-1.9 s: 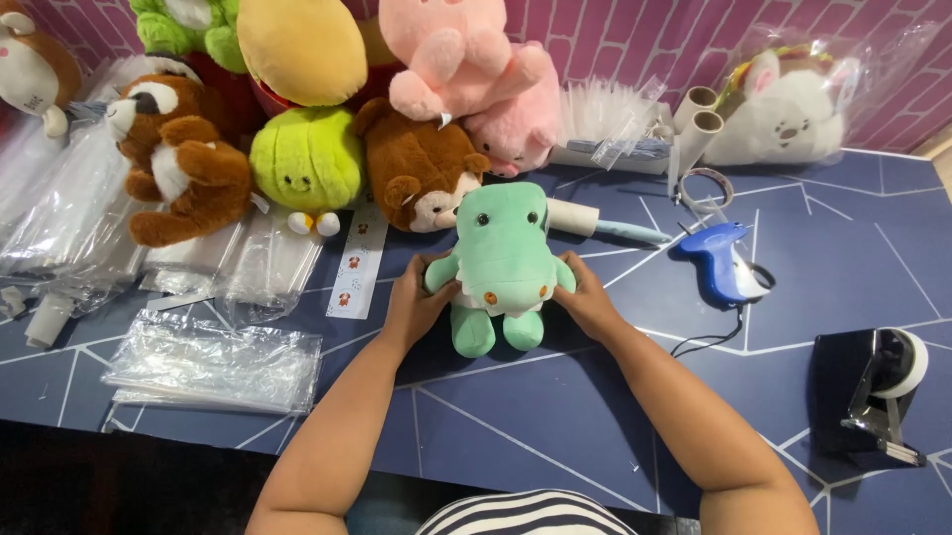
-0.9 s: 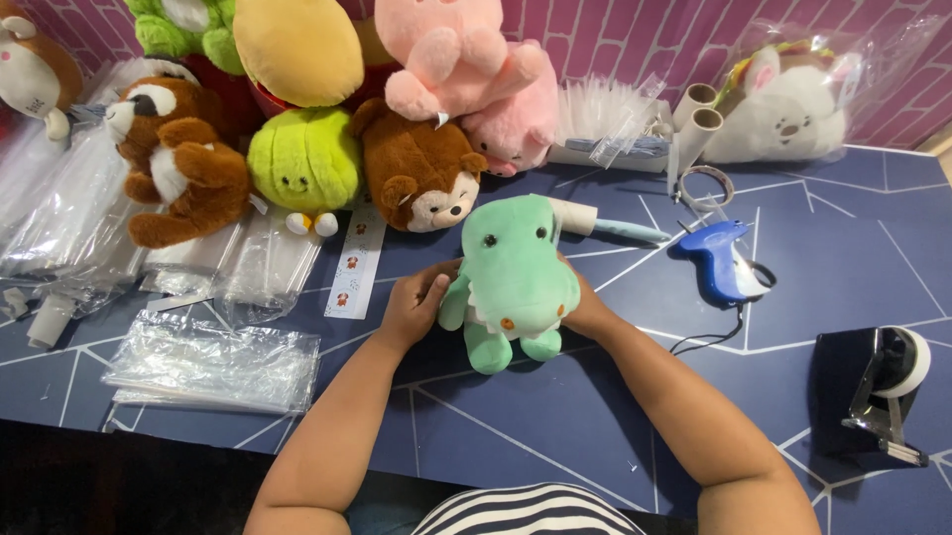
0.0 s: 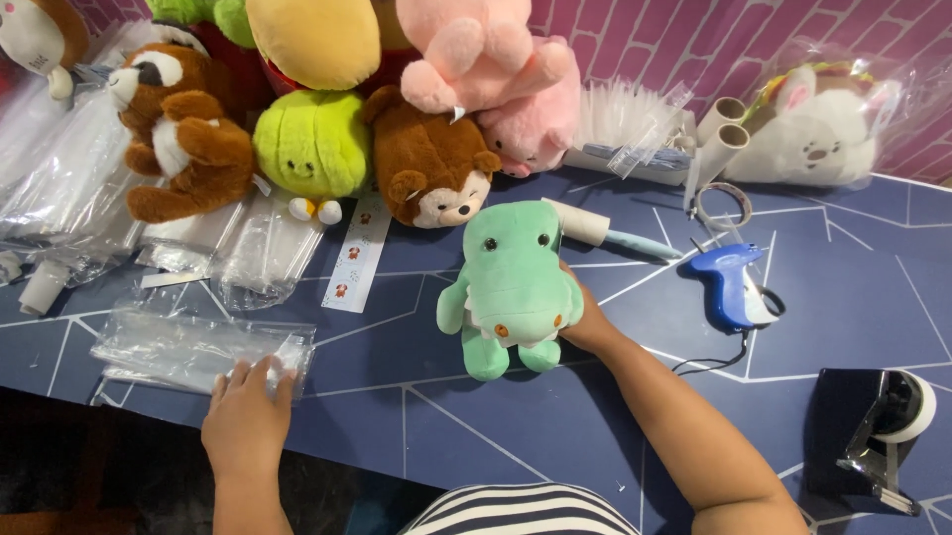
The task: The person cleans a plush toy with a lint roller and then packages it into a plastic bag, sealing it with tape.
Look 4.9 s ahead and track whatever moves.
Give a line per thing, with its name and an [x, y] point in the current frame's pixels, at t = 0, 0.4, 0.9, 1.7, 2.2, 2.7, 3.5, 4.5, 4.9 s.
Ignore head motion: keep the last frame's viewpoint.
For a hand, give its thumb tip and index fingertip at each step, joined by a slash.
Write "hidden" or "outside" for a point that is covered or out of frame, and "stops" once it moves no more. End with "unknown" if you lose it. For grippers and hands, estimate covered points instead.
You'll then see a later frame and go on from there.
green dinosaur plush toy: [512, 288] [514, 287] [520, 285] [609, 310] [600, 335] [584, 342] [684, 328] [747, 317] [724, 321]
clear plastic bag: [205, 354] [191, 357] [142, 388] [414, 371] [401, 375] [418, 362] [412, 349] [453, 356] [431, 359]
lint roller with light blue handle: [607, 233] [607, 233] [607, 233] [691, 244] [712, 266] stops
left hand: [290, 375]/[271, 360] [180, 386]/[177, 393] [53, 459]/[55, 464] [471, 417]/[528, 417] [463, 429]/[510, 416] [464, 515]/[454, 455] [504, 367]/[489, 367] [314, 424]/[318, 450] [513, 382]/[498, 325]
right hand: [574, 329]/[586, 281] [570, 334]/[583, 285] [556, 305]/[576, 249] [622, 350]/[662, 280] [623, 399]/[649, 300] [634, 382]/[639, 306] [680, 340]/[674, 331] [745, 352]/[756, 306] [728, 343]/[709, 337]

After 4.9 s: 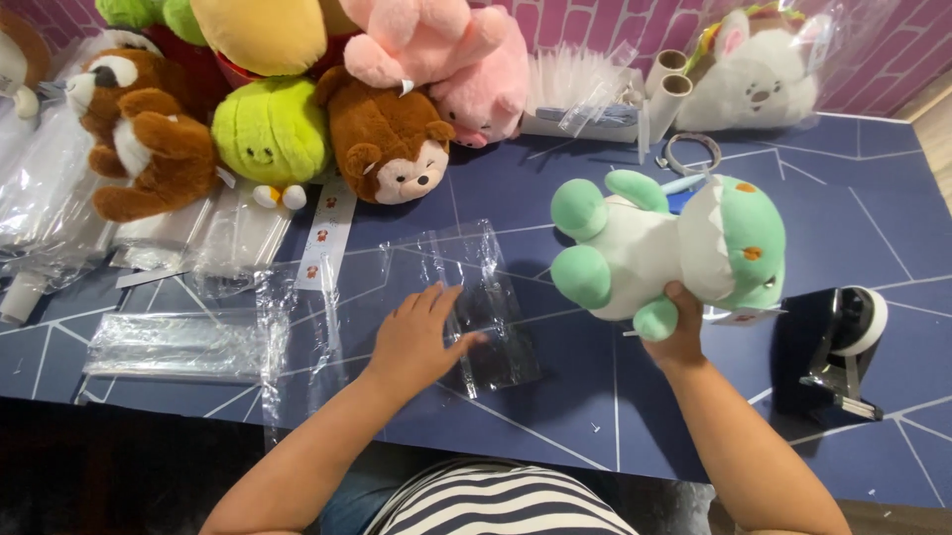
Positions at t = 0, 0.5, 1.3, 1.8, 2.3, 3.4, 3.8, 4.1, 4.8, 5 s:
green dinosaur plush toy: [666, 253] [613, 276] [646, 276] [619, 262] [564, 293] [470, 398] [486, 390] [477, 398] stops
clear plastic bag: [394, 324] [415, 305] [414, 303] [417, 302] [391, 304] [393, 279] [389, 283] [397, 275] stops
left hand: [476, 338]/[458, 287] [496, 341]/[496, 314] [494, 315]/[486, 312] [504, 315]/[501, 312] [454, 297]/[459, 306] [377, 315]/[386, 314] [408, 308]/[417, 307] [383, 298]/[385, 299] [401, 304]/[393, 300] [419, 291]/[414, 294]
right hand: [672, 274]/[655, 271] [632, 296]/[618, 295] [630, 300]/[599, 282] [615, 309]/[582, 300] [576, 326]/[561, 330] [525, 402]/[503, 384] [479, 387]/[464, 325] [439, 353]/[421, 343] [448, 360]/[412, 333] [434, 360]/[410, 323]

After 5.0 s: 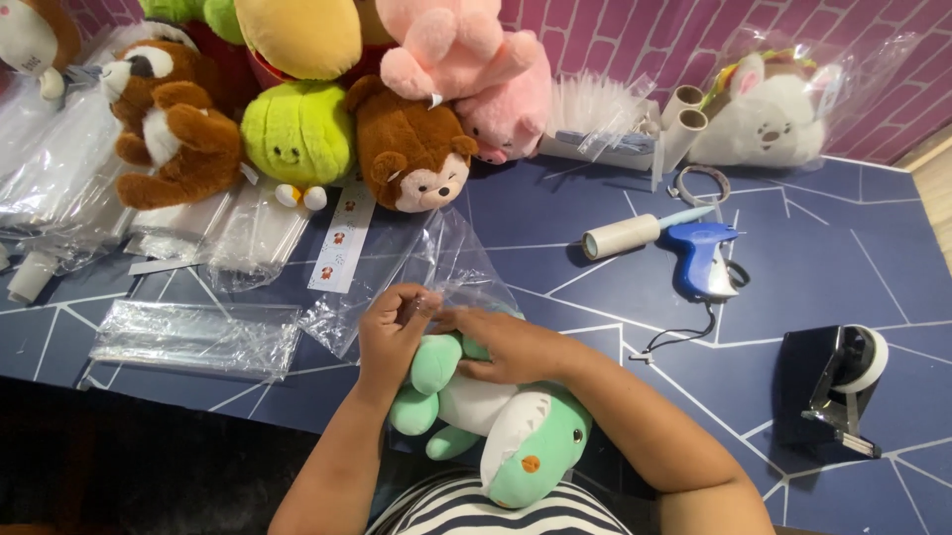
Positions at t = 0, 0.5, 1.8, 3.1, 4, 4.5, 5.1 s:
green dinosaur plush toy: [491, 409] [487, 395] [488, 372] [500, 362] [516, 348] stops
clear plastic bag: [419, 275] [426, 277] [426, 288] [466, 275] [493, 269] [503, 264] [539, 264]
left hand: [439, 297]/[433, 300] [387, 332]/[383, 317] [415, 319]/[430, 308] [443, 379]/[464, 371] [498, 365]/[489, 351] [457, 348]/[469, 344] [462, 348]/[456, 324]
right hand: [450, 367]/[428, 328] [467, 333]/[470, 311] [483, 297]/[508, 294] [540, 343]/[554, 327] [553, 300]/[554, 322] [548, 316]/[539, 334] [527, 316]/[501, 301]

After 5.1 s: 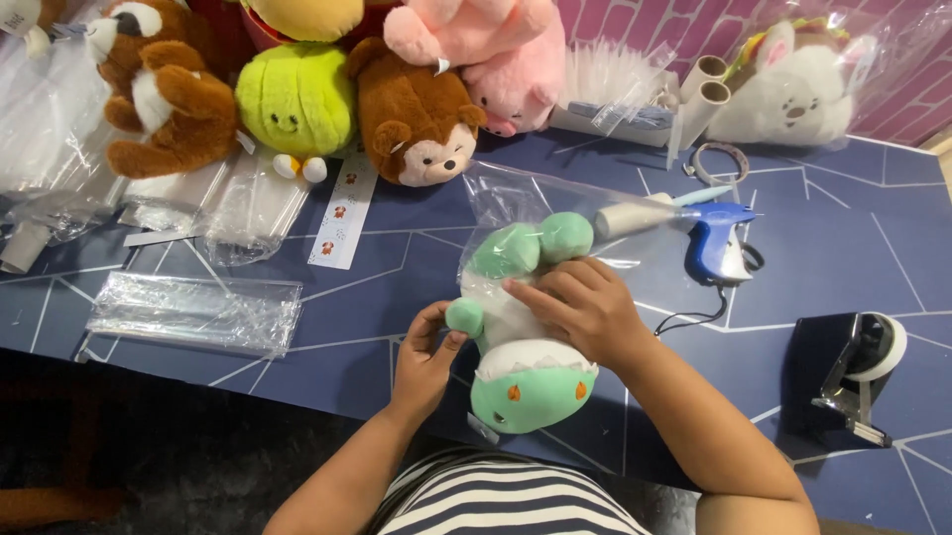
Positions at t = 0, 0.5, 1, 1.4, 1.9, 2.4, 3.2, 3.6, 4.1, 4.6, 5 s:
green dinosaur plush toy: [524, 327] [553, 356] [559, 353] [556, 347] [546, 334] [526, 284] [573, 284] [553, 310] [535, 305] [525, 294] [548, 304]
clear plastic bag: [547, 245] [577, 247] [581, 241] [574, 239] [569, 238] [528, 214] [574, 224] [561, 244] [553, 242] [542, 242] [556, 252]
left hand: [465, 330]/[459, 306] [511, 351]/[516, 327] [505, 329]/[502, 327] [502, 322]/[501, 322] [479, 278]/[491, 265] [457, 261]/[467, 260] [534, 303]/[498, 243] [516, 317]/[523, 316] [512, 298]/[523, 291] [508, 294]/[521, 294] [525, 296]/[536, 302]
right hand: [534, 301]/[507, 284] [505, 305]/[513, 284] [542, 335]/[493, 318] [529, 317]/[502, 325] [506, 319]/[494, 327] [570, 331]/[593, 254] [554, 314]/[589, 258] [569, 307]/[590, 271] [576, 298]/[579, 279] [591, 290]/[615, 237] [605, 277]/[626, 269]

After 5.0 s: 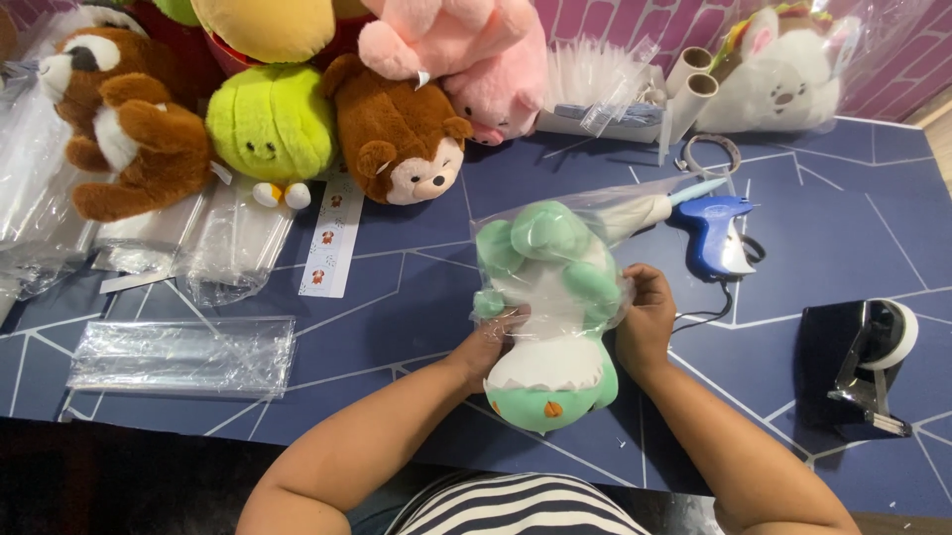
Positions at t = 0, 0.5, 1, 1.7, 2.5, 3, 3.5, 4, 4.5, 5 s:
green dinosaur plush toy: [549, 315] [546, 301] [572, 321] [585, 314] [540, 253] [546, 268] [548, 282] [551, 252] [550, 278] [568, 260]
clear plastic bag: [553, 262] [551, 245] [577, 272] [588, 264] [545, 223] [546, 241] [546, 252] [560, 225] [548, 260] [570, 243]
left hand: [525, 309]/[536, 313] [538, 332]/[542, 308] [546, 325]/[508, 265] [551, 343]/[507, 268] [516, 288]/[471, 263] [522, 324]/[518, 325] [525, 326]/[541, 317] [480, 291]/[465, 244] [542, 346]/[545, 347] [550, 369]/[546, 343]
right hand: [606, 284]/[626, 275] [604, 296]/[628, 248] [618, 293]/[627, 288] [626, 299]/[640, 281] [575, 326]/[613, 261] [591, 310]/[624, 290] [570, 344]/[611, 276] [576, 319]/[594, 290] [569, 350]/[611, 279] [583, 333]/[618, 295]

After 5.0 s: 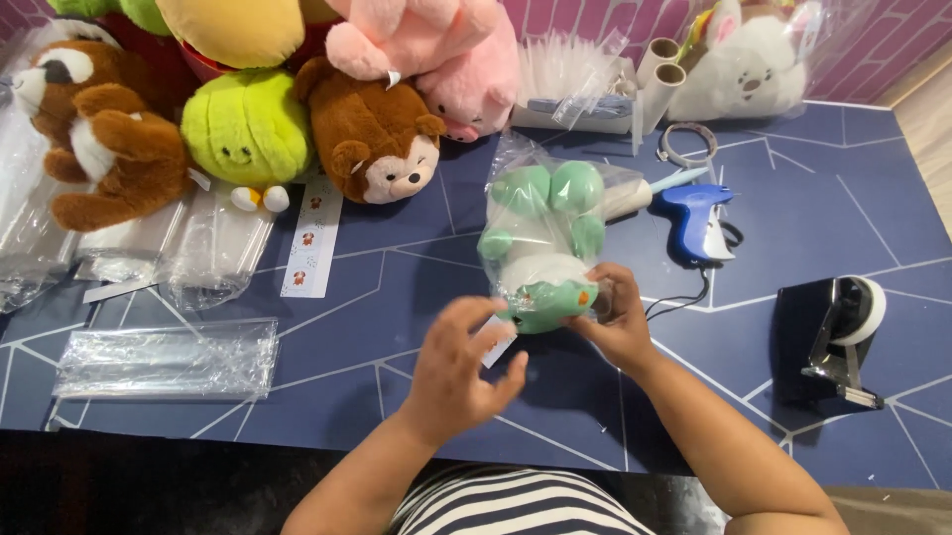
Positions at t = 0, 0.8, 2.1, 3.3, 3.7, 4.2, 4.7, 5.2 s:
green dinosaur plush toy: [543, 247] [541, 260] [498, 253] [482, 334] [486, 313] [489, 297] [523, 323] [475, 270]
clear plastic bag: [544, 230] [536, 266] [495, 261] [503, 342] [501, 321] [506, 306] [542, 340] [474, 246]
left hand: [521, 352]/[514, 326] [556, 385]/[556, 377] [530, 379]/[522, 378] [444, 396]/[411, 297] [417, 309]/[395, 289] [428, 320]/[400, 278] [492, 372]/[468, 273] [484, 333]/[413, 240]
right hand: [561, 319]/[593, 279] [604, 283]/[623, 287] [519, 334]/[545, 270] [546, 322]/[539, 272] [566, 309]/[556, 261] [554, 284]/[561, 271] [570, 239]/[546, 226] [519, 248]/[524, 147]

